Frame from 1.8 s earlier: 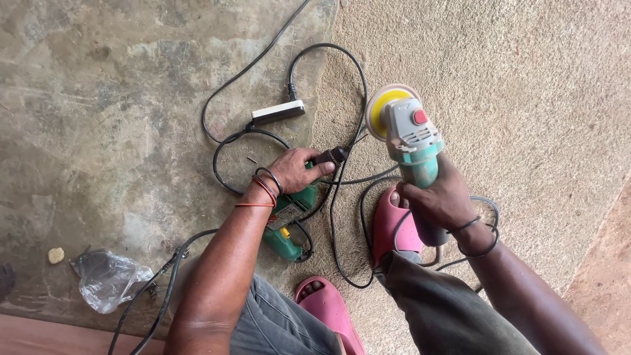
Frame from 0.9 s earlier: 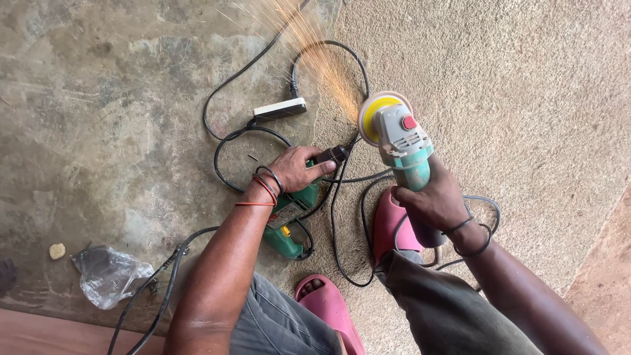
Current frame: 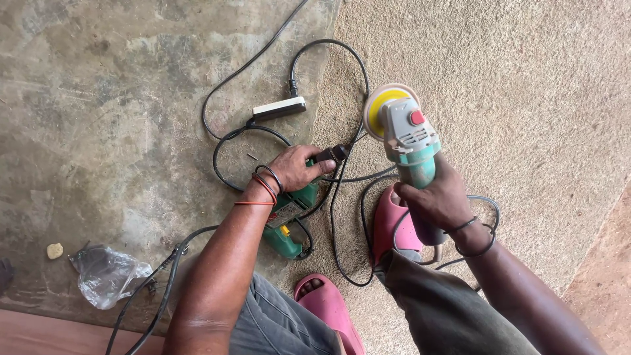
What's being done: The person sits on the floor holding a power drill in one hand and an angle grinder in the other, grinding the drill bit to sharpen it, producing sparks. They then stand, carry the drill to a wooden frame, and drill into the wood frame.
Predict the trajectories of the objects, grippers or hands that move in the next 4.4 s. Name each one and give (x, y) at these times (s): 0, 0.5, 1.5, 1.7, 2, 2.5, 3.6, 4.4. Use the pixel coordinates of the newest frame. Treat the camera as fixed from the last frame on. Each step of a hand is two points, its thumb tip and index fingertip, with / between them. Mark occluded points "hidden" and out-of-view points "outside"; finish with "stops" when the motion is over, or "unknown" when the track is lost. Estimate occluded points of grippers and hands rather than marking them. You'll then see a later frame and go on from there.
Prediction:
teal and grey angle grinder with yellow disc: (415, 160) (408, 161) (418, 157) (410, 161) (409, 161) (430, 152) (417, 157) (407, 161)
right hand: (399, 187)/(413, 155) (394, 189)/(408, 158) (400, 184)/(412, 152) (395, 188)/(409, 155) (394, 189)/(405, 158) (410, 178)/(425, 150) (400, 183)/(411, 156) (393, 188)/(403, 161)

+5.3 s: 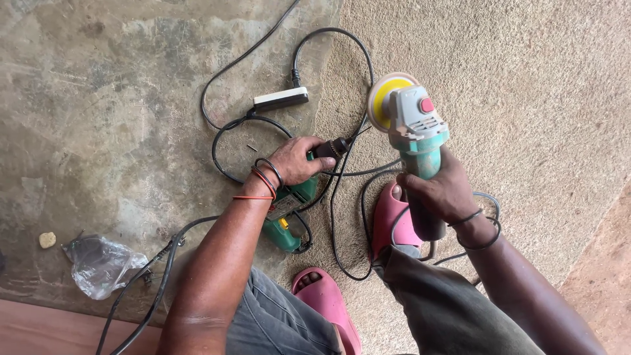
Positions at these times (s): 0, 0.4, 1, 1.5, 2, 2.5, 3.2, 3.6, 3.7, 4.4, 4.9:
teal and grey angle grinder with yellow disc: (420, 152) (414, 155) (412, 156) (444, 142) (439, 145) (432, 148) (415, 153) (409, 155) stops
right hand: (402, 179)/(413, 150) (397, 183)/(408, 154) (397, 184)/(408, 156) (424, 167)/(434, 144) (422, 168)/(429, 145) (418, 172)/(424, 149) (398, 180)/(410, 152) (395, 182)/(405, 156) stops

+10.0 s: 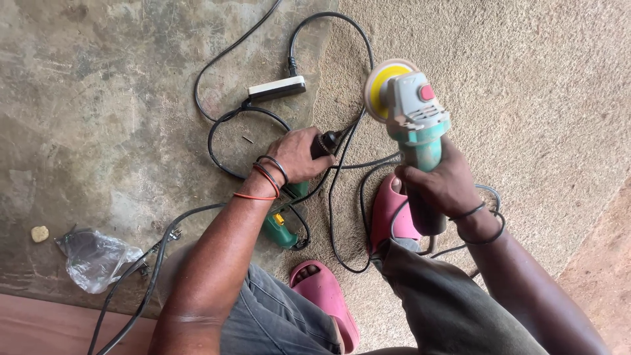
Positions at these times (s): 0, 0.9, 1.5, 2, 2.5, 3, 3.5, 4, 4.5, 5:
teal and grey angle grinder with yellow disc: (420, 142) (438, 134) (434, 134) (432, 135) (424, 136) (408, 136) (401, 138) (399, 142) (415, 135) (401, 143)
left hand: (331, 160)/(316, 142) (318, 159)/(316, 134) (316, 147)/(323, 135) (325, 156)/(314, 131) (326, 153)/(320, 132) (329, 153)/(316, 131) stops
right hand: (401, 171)/(412, 141) (417, 162)/(427, 136) (413, 162)/(423, 135) (412, 165)/(423, 134) (404, 169)/(417, 131) (391, 166)/(406, 130) (386, 168)/(400, 129) (385, 171)/(398, 134) (396, 165)/(410, 128) (387, 171)/(403, 132)

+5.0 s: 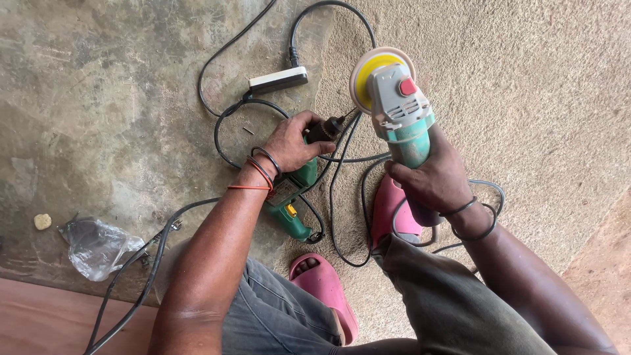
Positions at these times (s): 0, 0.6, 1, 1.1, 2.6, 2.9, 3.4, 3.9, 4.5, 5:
teal and grey angle grinder with yellow disc: (406, 136) (409, 136) (420, 131) (412, 136) (440, 124) (433, 127) (426, 132) (411, 139) (408, 139) (415, 137)
right hand: (391, 165)/(409, 125) (392, 166)/(411, 125) (400, 161)/(418, 123) (394, 165)/(411, 126) (415, 154)/(432, 120) (410, 157)/(426, 121) (403, 163)/(422, 122) (395, 170)/(414, 126) (394, 171)/(411, 129) (397, 168)/(417, 125)

